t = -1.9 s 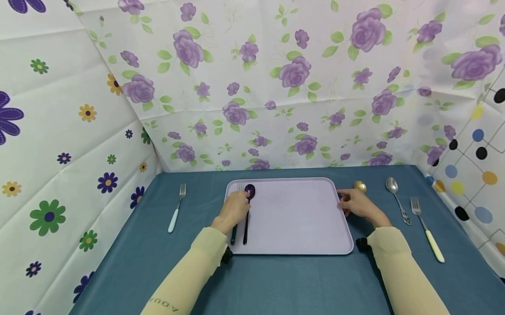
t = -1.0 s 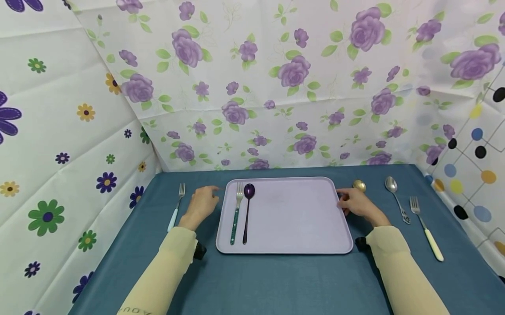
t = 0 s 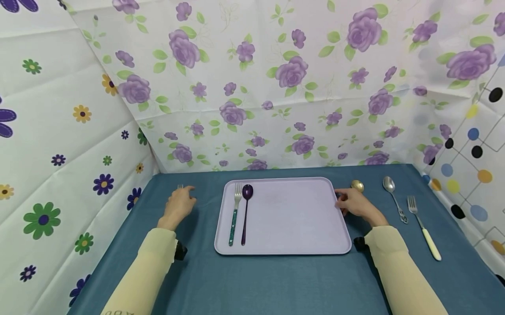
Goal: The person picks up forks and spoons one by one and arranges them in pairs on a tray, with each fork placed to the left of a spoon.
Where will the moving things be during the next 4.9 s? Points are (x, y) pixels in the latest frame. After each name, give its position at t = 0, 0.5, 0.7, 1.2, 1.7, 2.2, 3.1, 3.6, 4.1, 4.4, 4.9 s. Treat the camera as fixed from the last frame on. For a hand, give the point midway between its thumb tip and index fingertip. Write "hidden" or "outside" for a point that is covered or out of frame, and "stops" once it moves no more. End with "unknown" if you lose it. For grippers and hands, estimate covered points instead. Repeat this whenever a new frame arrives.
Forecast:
fork with light blue handle: (175, 209) (175, 209) (175, 209) (175, 209) (175, 209) (175, 210) (175, 209) (176, 209) (179, 207) (182, 206) (188, 204)
left hand: (193, 192) (188, 193) (185, 194) (181, 198) (177, 201) (175, 203) (176, 204) (178, 202) (181, 200) (184, 199) (190, 197)

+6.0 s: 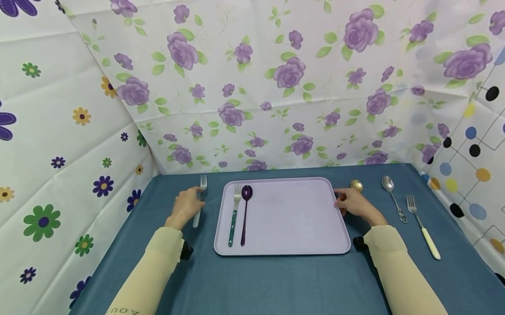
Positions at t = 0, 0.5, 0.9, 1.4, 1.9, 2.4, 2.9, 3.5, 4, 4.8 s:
fork with light blue handle: (200, 201) (205, 200) (212, 199) (218, 198) (225, 198) (234, 200) (244, 202) (256, 208) (262, 210) (269, 216)
left hand: (201, 195) (207, 194) (213, 193) (219, 192) (225, 191) (235, 193) (246, 196) (255, 202) (261, 204) (266, 216)

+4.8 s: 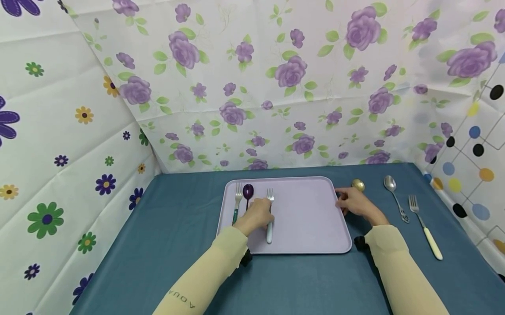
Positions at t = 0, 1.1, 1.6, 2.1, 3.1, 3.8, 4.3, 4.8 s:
left hand: (267, 215) (268, 216) (269, 216) (267, 208) (248, 191) (228, 190) (221, 192) (219, 195)

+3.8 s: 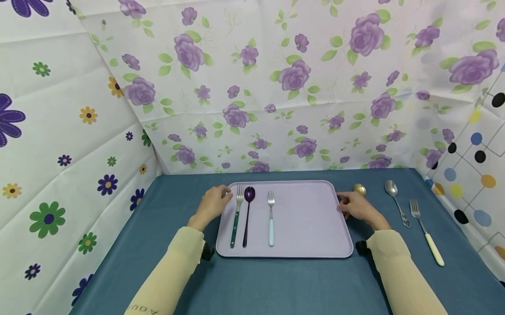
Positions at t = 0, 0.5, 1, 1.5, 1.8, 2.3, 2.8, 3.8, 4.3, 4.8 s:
left hand: (230, 192) (223, 194) (221, 197) (222, 199) stops
right hand: (331, 200) (331, 200) (331, 200) (331, 200) (331, 200) (331, 200) (331, 200) (331, 200) (335, 197) (341, 194)

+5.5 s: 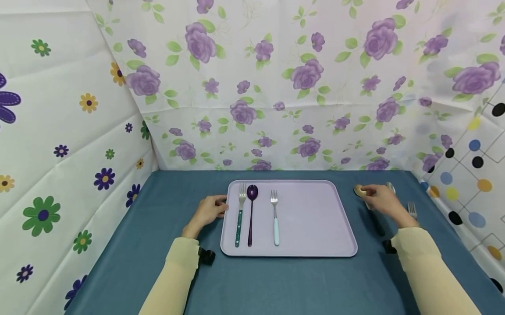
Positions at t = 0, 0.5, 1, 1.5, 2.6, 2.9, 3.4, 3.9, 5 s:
gold spoon with dark green handle: (371, 212) (371, 212) (371, 212) (371, 212) (371, 212) (371, 212) (365, 207) (360, 205) (340, 202)
right hand: (356, 192) (362, 193) (363, 194) (361, 200) (362, 200) (361, 199) (354, 195) (348, 194) (327, 192)

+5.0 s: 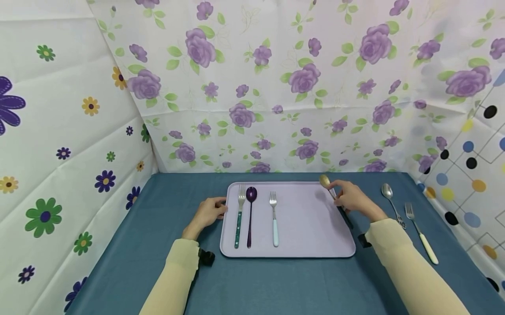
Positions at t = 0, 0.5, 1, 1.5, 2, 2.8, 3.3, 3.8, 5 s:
gold spoon with dark green handle: (338, 203) (328, 206) (321, 210) (313, 209) (303, 212) (293, 218) (289, 219) stops
right hand: (325, 193) (316, 195) (310, 200) (303, 200) (295, 204) (287, 208) (284, 210) (282, 214) (283, 206)

